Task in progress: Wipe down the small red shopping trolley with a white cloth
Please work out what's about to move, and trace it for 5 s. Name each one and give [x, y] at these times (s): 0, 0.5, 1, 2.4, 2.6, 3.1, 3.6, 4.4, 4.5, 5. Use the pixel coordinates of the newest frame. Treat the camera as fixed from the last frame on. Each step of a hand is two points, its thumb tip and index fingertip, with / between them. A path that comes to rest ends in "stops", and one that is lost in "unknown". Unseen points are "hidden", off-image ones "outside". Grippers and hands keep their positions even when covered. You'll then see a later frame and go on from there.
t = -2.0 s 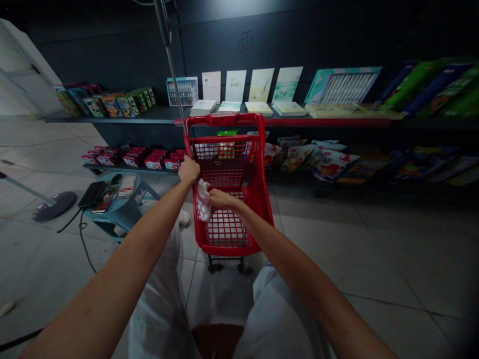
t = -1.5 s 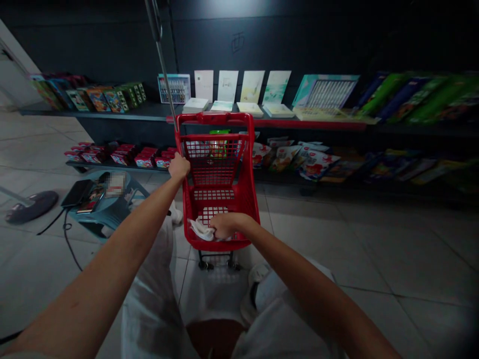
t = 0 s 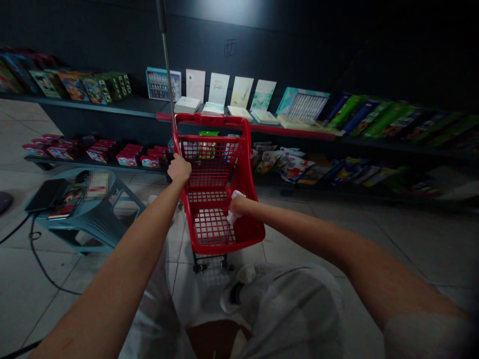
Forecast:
white cloth: hidden hidden [239, 191] hidden [232, 236] [238, 172] [249, 192] [253, 201] [254, 201] [250, 192]

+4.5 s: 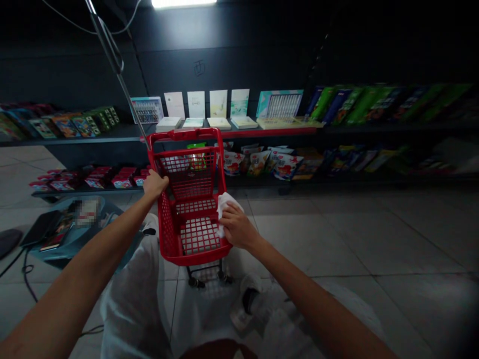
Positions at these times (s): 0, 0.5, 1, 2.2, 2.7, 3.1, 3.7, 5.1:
small red shopping trolley: [192, 200] [195, 202] [194, 201] [185, 206] [184, 206] [194, 199] [209, 191] [209, 180]
white cloth: [227, 209] [224, 200] [216, 193] [212, 168] [219, 171] [231, 173] [245, 168] [217, 201]
left hand: [165, 178]/[154, 173] [178, 205]/[162, 187] [173, 205]/[172, 192] [156, 206]/[164, 197] [155, 199]/[163, 194] [161, 189]/[166, 186] [187, 215]/[183, 224] [190, 209]/[182, 217]
right hand: [225, 226]/[221, 231] [226, 213]/[218, 207] [226, 203]/[217, 194] [219, 179]/[214, 167] [218, 182]/[215, 172] [227, 182]/[225, 172] [244, 180]/[243, 167] [208, 211]/[203, 212]

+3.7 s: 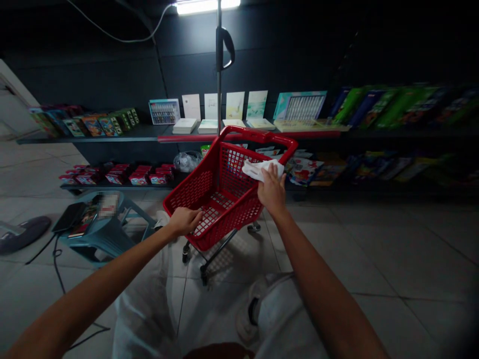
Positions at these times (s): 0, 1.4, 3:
small red shopping trolley: [224, 191] [224, 181] [224, 180]
white cloth: [262, 170] [231, 202] hidden
left hand: [202, 214]/[197, 223] [204, 208]/[196, 215] [220, 199]/[216, 206]
right hand: [261, 183]/[260, 169] [222, 211]/[217, 212] unknown

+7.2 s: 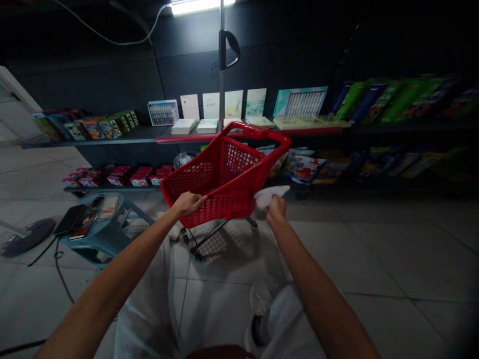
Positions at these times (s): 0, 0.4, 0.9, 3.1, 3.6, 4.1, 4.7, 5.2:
small red shopping trolley: [222, 182] [223, 185] [221, 186] [231, 183] [232, 183] [230, 184] [232, 187] [239, 196]
white cloth: [270, 195] [278, 180] [270, 194] hidden [228, 218] [251, 177] [268, 171] [285, 123]
left hand: [207, 198]/[198, 208] [199, 202]/[189, 212] [197, 204]/[188, 213] [208, 203]/[199, 211] [209, 200]/[199, 210] [209, 203]/[198, 211] [211, 208]/[197, 214] [209, 212]/[199, 220]
right hand: [271, 196]/[268, 194] [273, 184]/[273, 177] [267, 191]/[267, 190] unknown

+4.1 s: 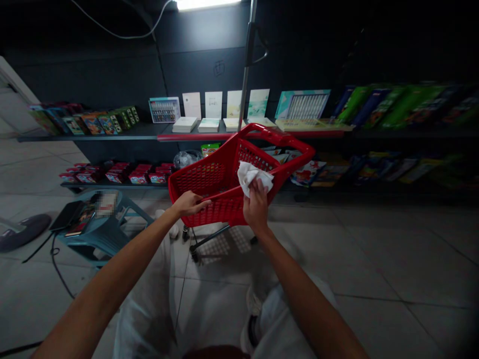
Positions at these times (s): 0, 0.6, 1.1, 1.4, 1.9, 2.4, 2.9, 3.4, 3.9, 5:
small red shopping trolley: [232, 183] [234, 187] [241, 196] [245, 200] [238, 201] [239, 198] [239, 197] [233, 192] [231, 189] [232, 187]
white cloth: [254, 177] [271, 172] [290, 124] [261, 157] [251, 160] [266, 180] [272, 184] [261, 180] [250, 177] [314, 174]
left hand: [210, 202]/[198, 210] [212, 208]/[197, 213] [210, 212]/[200, 219] [208, 220]/[195, 225] [195, 218]/[185, 222] [194, 213]/[186, 214] [196, 206]/[189, 206] [185, 195]/[183, 194] [216, 185]/[217, 189] [231, 179]/[223, 191]
right hand: [247, 194]/[247, 180] [267, 184]/[263, 171] [286, 142]/[282, 125] [267, 163]/[262, 154] [258, 165]/[253, 156] [275, 184]/[264, 180] [281, 196]/[270, 187] [264, 193]/[254, 182] [256, 191]/[244, 175] [311, 193]/[313, 178]

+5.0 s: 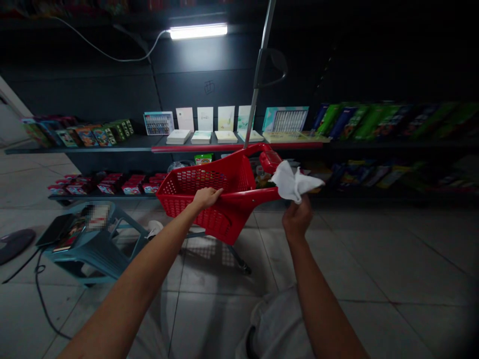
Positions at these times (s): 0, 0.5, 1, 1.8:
white cloth: [294, 182] [280, 184] [266, 193] [241, 203]
right hand: [293, 200]/[294, 187] [273, 207]/[274, 192] [261, 216]/[263, 197] [245, 220]/[238, 205]

